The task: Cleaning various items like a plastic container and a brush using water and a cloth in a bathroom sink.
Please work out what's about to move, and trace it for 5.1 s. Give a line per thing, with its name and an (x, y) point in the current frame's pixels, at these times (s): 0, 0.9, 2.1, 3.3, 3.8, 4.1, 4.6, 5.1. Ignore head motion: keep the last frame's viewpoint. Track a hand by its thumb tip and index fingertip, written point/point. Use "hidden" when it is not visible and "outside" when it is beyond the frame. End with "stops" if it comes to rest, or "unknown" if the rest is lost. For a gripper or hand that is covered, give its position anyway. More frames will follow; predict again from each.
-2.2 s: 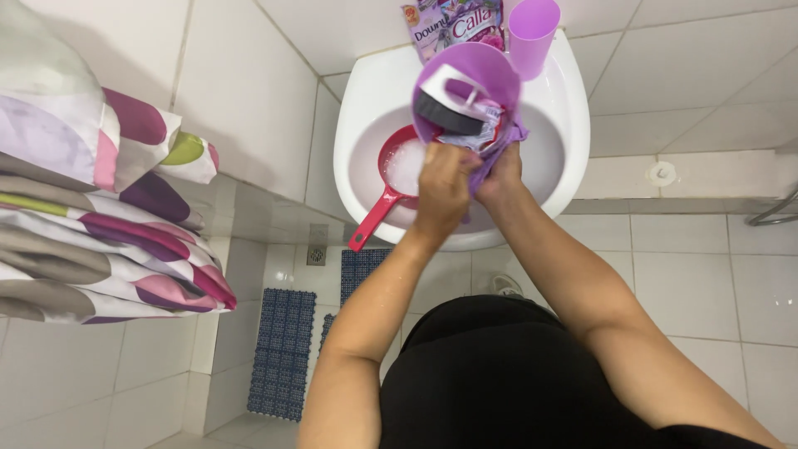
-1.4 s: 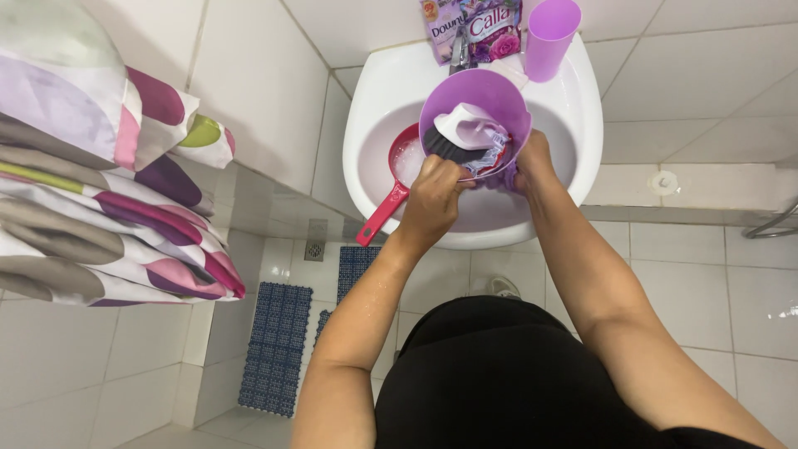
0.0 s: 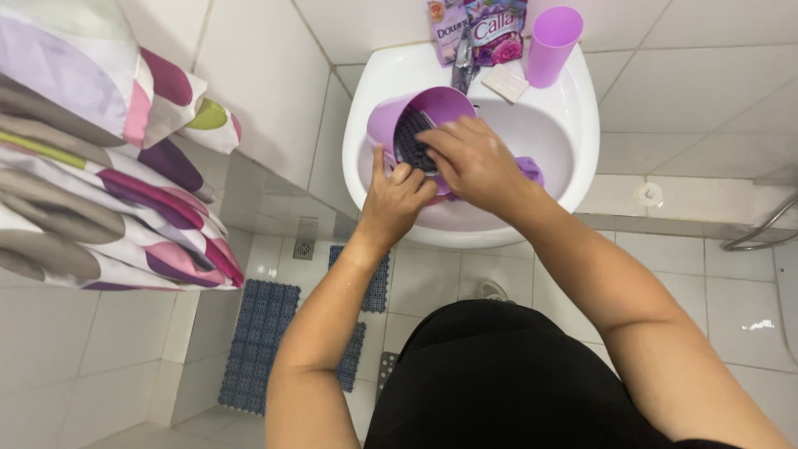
purple plastic container with bear print: (418, 128) (448, 140) (419, 100) (407, 102) (388, 108) (377, 122) (403, 107) (408, 109)
white scrub brush with dark bristles: (414, 138) hidden (407, 97) (396, 98) (449, 37) (407, 55) stops
red and silver sachet: hidden hidden outside (462, 15) stops
lilac Downy sachet: hidden hidden hidden hidden (360, 110) (351, 115) (379, 120) (437, 94)
left hand: (439, 190)/(428, 187) (445, 191)/(447, 191) (416, 153)/(420, 150) (416, 166)/(418, 158) (390, 166)/(395, 155) (377, 175)/(381, 164) (411, 176)/(412, 168) (409, 167)/(413, 159)
right hand: (435, 152)/(425, 137) (420, 146)/(423, 137) outside (418, 136)/(403, 103) (464, 80)/(465, 44) (424, 90)/(413, 82) (393, 127)/(391, 126) (462, 80)/(461, 75)

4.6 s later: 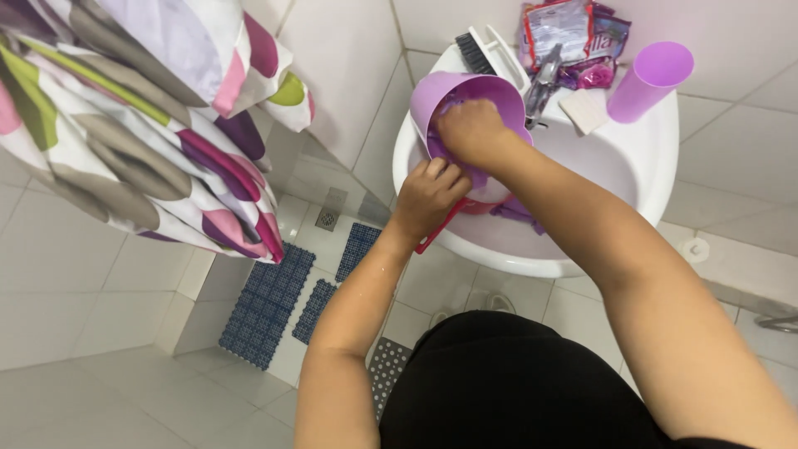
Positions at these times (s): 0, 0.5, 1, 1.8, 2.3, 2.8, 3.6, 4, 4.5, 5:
purple plastic container with bear print: (469, 115) (472, 117) (478, 123) (549, 118) (575, 142) (568, 159) (488, 157) stops
red plastic dipper: (471, 202) (471, 202) (471, 202) (475, 185) (467, 166) (432, 132) (423, 76) (439, 66) stops
lilac Downy sachet: (439, 121) (513, 114) (532, 161) (561, 231) (561, 231) (561, 231) (561, 231) (561, 231) (566, 210) (576, 189)
left hand: (461, 187)/(463, 179) (460, 177)/(466, 170) (464, 176)/(470, 169) (464, 185)/(436, 142) (457, 187)/(442, 158) (423, 171)/(392, 123) (418, 123)/(377, 75) (436, 102)/(412, 72) (430, 124)/(392, 85) (558, 230)/(556, 182)
right hand: (452, 131)/(449, 129) (540, 104)/(541, 98) (585, 169)/(584, 172) (576, 169)/(588, 154) (591, 187)/(603, 169) (568, 201)/(569, 186) (496, 195)/(493, 187) (548, 170)/(541, 155) (578, 199)/(562, 184) (587, 172)/(588, 156)

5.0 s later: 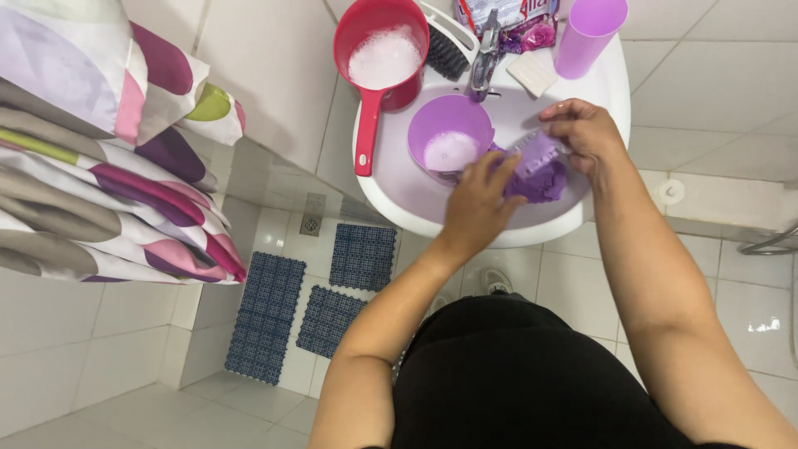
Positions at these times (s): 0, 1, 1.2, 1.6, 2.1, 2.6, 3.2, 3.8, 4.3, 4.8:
purple plastic container with bear print: (450, 136) (450, 136) (454, 137) (469, 155) (506, 169) (487, 162) (494, 161) (500, 161) (516, 150) (509, 152)
purple cloth: (536, 182) (498, 183) (528, 149) (484, 119) (497, 153) (471, 151) (486, 145) (476, 146) (497, 138) (475, 143)
lilac Downy sachet: (534, 153) (549, 23) stops
left hand: (522, 197)/(511, 149) (506, 28)/outside (444, 130)/(424, 105) (429, 165)/(420, 128) (470, 157)/(494, 122) (444, 162)/(474, 120) (455, 153)/(475, 118) (461, 154)/(472, 119) (480, 156)/(478, 122) (467, 150)/(464, 119)
right hand: (546, 134)/(544, 118) (505, 203)/(501, 187) (513, 150)/(522, 150) (488, 119)/(500, 125) (480, 194)/(481, 185) (456, 179)/(448, 170) (452, 167)/(455, 159) (460, 150)/(457, 146) (488, 179)/(482, 146) (486, 127)/(486, 116)

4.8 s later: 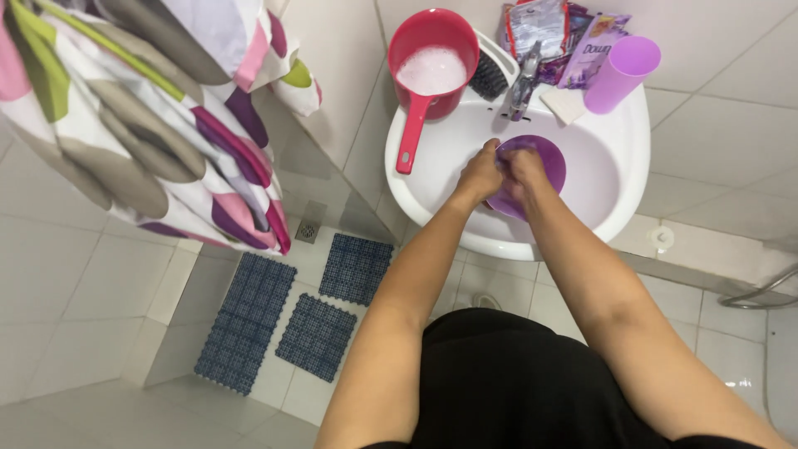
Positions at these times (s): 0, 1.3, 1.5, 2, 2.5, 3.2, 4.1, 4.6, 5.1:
purple plastic container with bear print: (529, 175) (531, 194) (536, 194) (542, 190) (538, 184) (517, 176) (511, 184) (521, 190) (533, 176)
purple cloth: (509, 157) (527, 178) (532, 175) (545, 167) (527, 205) (515, 197) (516, 166) (521, 165) (527, 163)
left hand: (492, 167)/(493, 138) (513, 161)/(532, 142) (521, 160)/(534, 146) (526, 163)/(534, 146) (536, 151)/(541, 146) (517, 133)/(527, 130) (504, 149)/(519, 134) (504, 154)/(510, 145) (520, 157)/(517, 151)
right hand: (511, 149)/(511, 139) (498, 179)/(496, 172) (506, 173)/(508, 170) (499, 190)/(504, 174) (534, 216)/(529, 202) (530, 231)/(519, 191) (491, 191)/(483, 182) (485, 176)/(486, 168) (518, 168)/(515, 157)

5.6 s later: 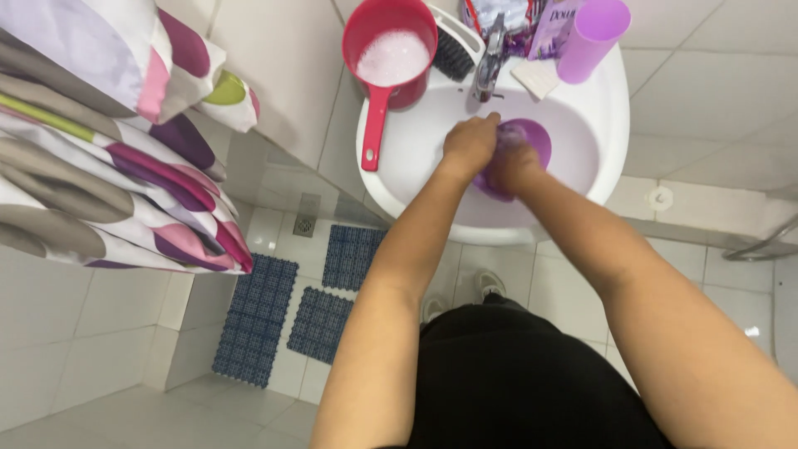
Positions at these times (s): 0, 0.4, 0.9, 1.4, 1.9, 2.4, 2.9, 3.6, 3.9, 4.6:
purple plastic container with bear print: (514, 156) (504, 144) (486, 168) (481, 156) (480, 154) (468, 149) (474, 150) (478, 141) (490, 134) (467, 148)
purple cloth: (510, 137) (488, 173) (529, 151) (541, 147) (553, 143) (498, 153) (573, 153) (527, 170) (506, 161) (506, 161)
left hand: (485, 127)/(492, 122) (480, 111)/(485, 105) (461, 104)/(465, 129) (474, 96)/(473, 113) (474, 95)/(477, 124) (465, 122)/(460, 105) (439, 134)/(451, 108) (441, 123)/(443, 102) (480, 69)/(485, 48) (515, 41)/(507, 28)
right hand: (489, 178)/(487, 160) (485, 189)/(495, 171) (511, 162)/(511, 144) (539, 137)/(522, 138) (541, 129)/(534, 127) (493, 159)/(487, 163) (577, 133)/(580, 128) (522, 147)/(543, 151) (503, 115)/(516, 100) (492, 128)/(483, 129)

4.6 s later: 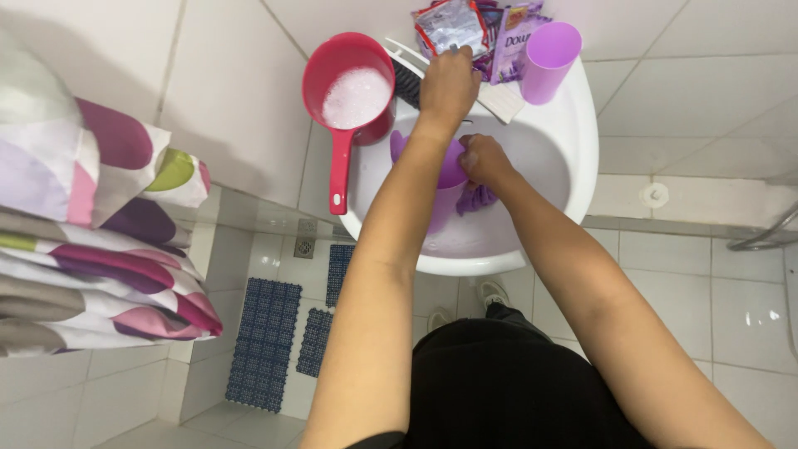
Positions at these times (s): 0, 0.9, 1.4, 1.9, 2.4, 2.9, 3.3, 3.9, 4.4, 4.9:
purple plastic container with bear print: (443, 177) (441, 186) (442, 171) (439, 188) (446, 185) (446, 181) (446, 179) (437, 184) (462, 176) (483, 171)
left hand: (477, 71)/(468, 60) (444, 86)/(438, 71) (414, 129)/(404, 120) (425, 157)/(408, 150) (444, 128)/(442, 137) (462, 194)/(440, 144) (466, 203)/(430, 143) (435, 170)/(417, 141) (419, 150)/(422, 147) (446, 141)/(435, 131)
right hand: (465, 156)/(457, 156) (460, 138)/(457, 137) (469, 145)/(469, 137) (472, 175)/(468, 186) (461, 169)/(472, 187) (472, 156)/(476, 182) (471, 156)/(477, 181) (456, 160)/(469, 170) (495, 157)/(489, 157) (500, 162)/(493, 153)

